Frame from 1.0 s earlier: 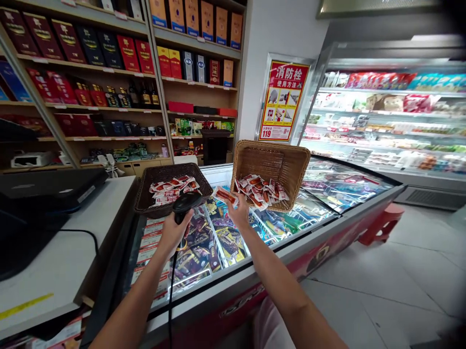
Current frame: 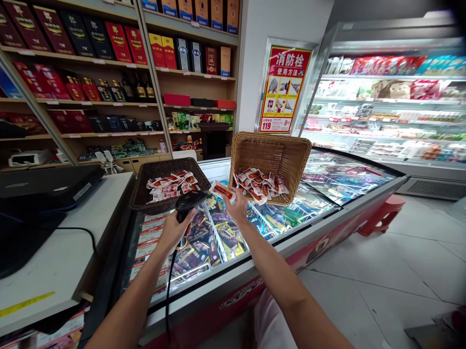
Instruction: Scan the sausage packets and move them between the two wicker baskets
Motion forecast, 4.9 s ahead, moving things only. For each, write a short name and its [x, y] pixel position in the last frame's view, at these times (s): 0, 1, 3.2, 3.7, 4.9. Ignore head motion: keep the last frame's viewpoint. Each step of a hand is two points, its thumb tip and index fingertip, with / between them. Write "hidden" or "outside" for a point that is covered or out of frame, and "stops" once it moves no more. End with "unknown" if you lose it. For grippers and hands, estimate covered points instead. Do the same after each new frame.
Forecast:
black handheld barcode scanner: [187, 206] [156, 202] [155, 203] [175, 206] [166, 202]
red and white sausage packet: [223, 191] [250, 174] hidden hidden hidden
left hand: [198, 213]/[189, 225] [166, 197]/[164, 207] [167, 201]/[163, 213] [185, 206]/[180, 218] [179, 202]/[173, 213]
right hand: [223, 194]/[227, 190] [248, 175]/[249, 168] [200, 196]/[207, 192] [208, 190]/[216, 190] unknown

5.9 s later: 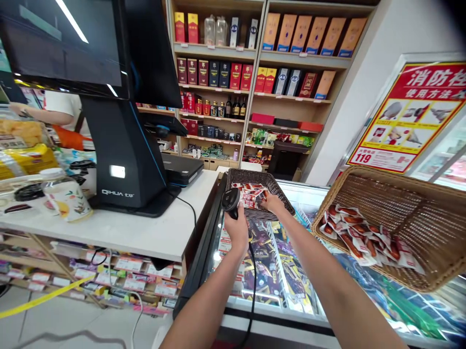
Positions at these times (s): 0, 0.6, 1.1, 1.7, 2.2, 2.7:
black handheld barcode scanner: [232, 204] [248, 202] [268, 208] [267, 209] [266, 207] [271, 218]
red and white sausage packet: hidden [297, 206] [308, 214] [300, 210] [318, 206] [316, 224]
left hand: [241, 202]/[240, 210] [259, 202]/[250, 209] [282, 215]/[268, 221] [280, 213]/[266, 219] [279, 213]/[266, 221] [285, 226]/[270, 230]
right hand: [257, 195]/[264, 194] [299, 211]/[296, 208] [312, 213]/[311, 213] [312, 223]/[300, 224] [315, 214]/[315, 210] [315, 220]/[311, 215]

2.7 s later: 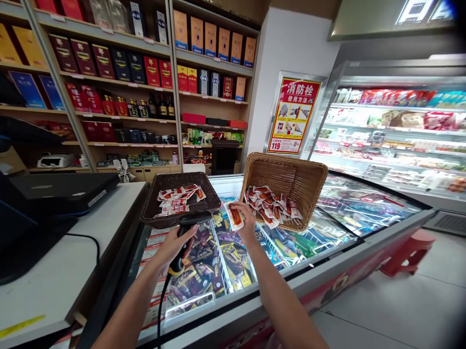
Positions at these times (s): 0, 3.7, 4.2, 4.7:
red and white sausage packet: hidden [205, 215] [203, 226] [224, 208]
right hand: [233, 212]/[230, 209] [215, 228]/[209, 229] [213, 214]/[215, 208] [228, 208]/[234, 208]

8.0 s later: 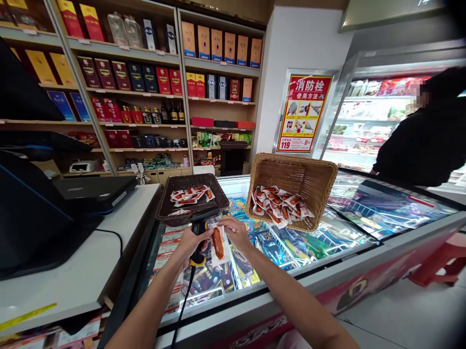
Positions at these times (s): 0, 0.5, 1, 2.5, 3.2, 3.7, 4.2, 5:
black handheld barcode scanner: hidden [191, 219] hidden hidden [151, 216] [162, 213] [192, 214] [210, 221]
red and white sausage packet: [218, 243] [211, 230] [232, 213] hidden hidden hidden hidden hidden
red and white sausage packet: hidden hidden hidden hidden hidden [209, 190] [234, 211] [243, 205]
right hand: [221, 226]/[215, 228] [208, 240]/[209, 221] [229, 220]/[231, 209] [282, 187]/[291, 181] [187, 212]/[181, 210] [204, 190]/[210, 190] [236, 207]/[241, 210] [246, 205]/[251, 209]

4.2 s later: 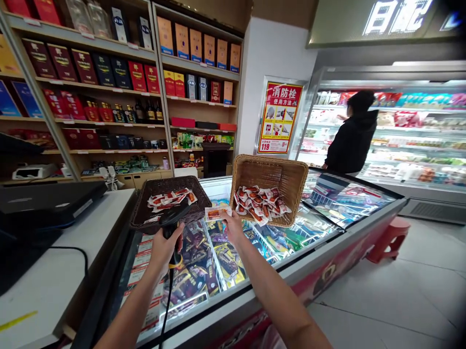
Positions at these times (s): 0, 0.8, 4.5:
black handheld barcode scanner: [173, 220] [192, 226] [178, 228]
red and white sausage packet: [218, 213] [226, 207] hidden
left hand: [187, 222]/[179, 231] [205, 235]/[194, 244] [192, 234]/[179, 241]
right hand: [219, 209]/[224, 211] [229, 206]/[234, 210] [223, 214]/[223, 213]

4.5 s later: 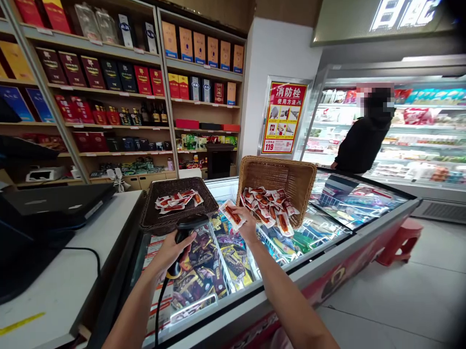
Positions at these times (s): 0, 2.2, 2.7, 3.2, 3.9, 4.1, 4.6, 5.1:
black handheld barcode scanner: [187, 230] [149, 226] [156, 227] [176, 223] [191, 225] [189, 225] [189, 227] [185, 227]
red and white sausage packet: hidden hidden [182, 197] [222, 206] [228, 210] [232, 211] [226, 212] [226, 224]
left hand: [201, 236]/[188, 243] [163, 220]/[160, 232] [167, 221]/[164, 233] [189, 222]/[181, 234] [206, 230]/[195, 240] [204, 230]/[194, 239] [204, 229]/[193, 237] [199, 228]/[189, 238]
right hand: [231, 215]/[231, 214] [186, 206]/[190, 200] [185, 192]/[188, 193] [226, 208]/[230, 207] [230, 215]/[230, 212] [230, 213]/[234, 215] [224, 221]/[227, 211] [220, 225]/[222, 222]

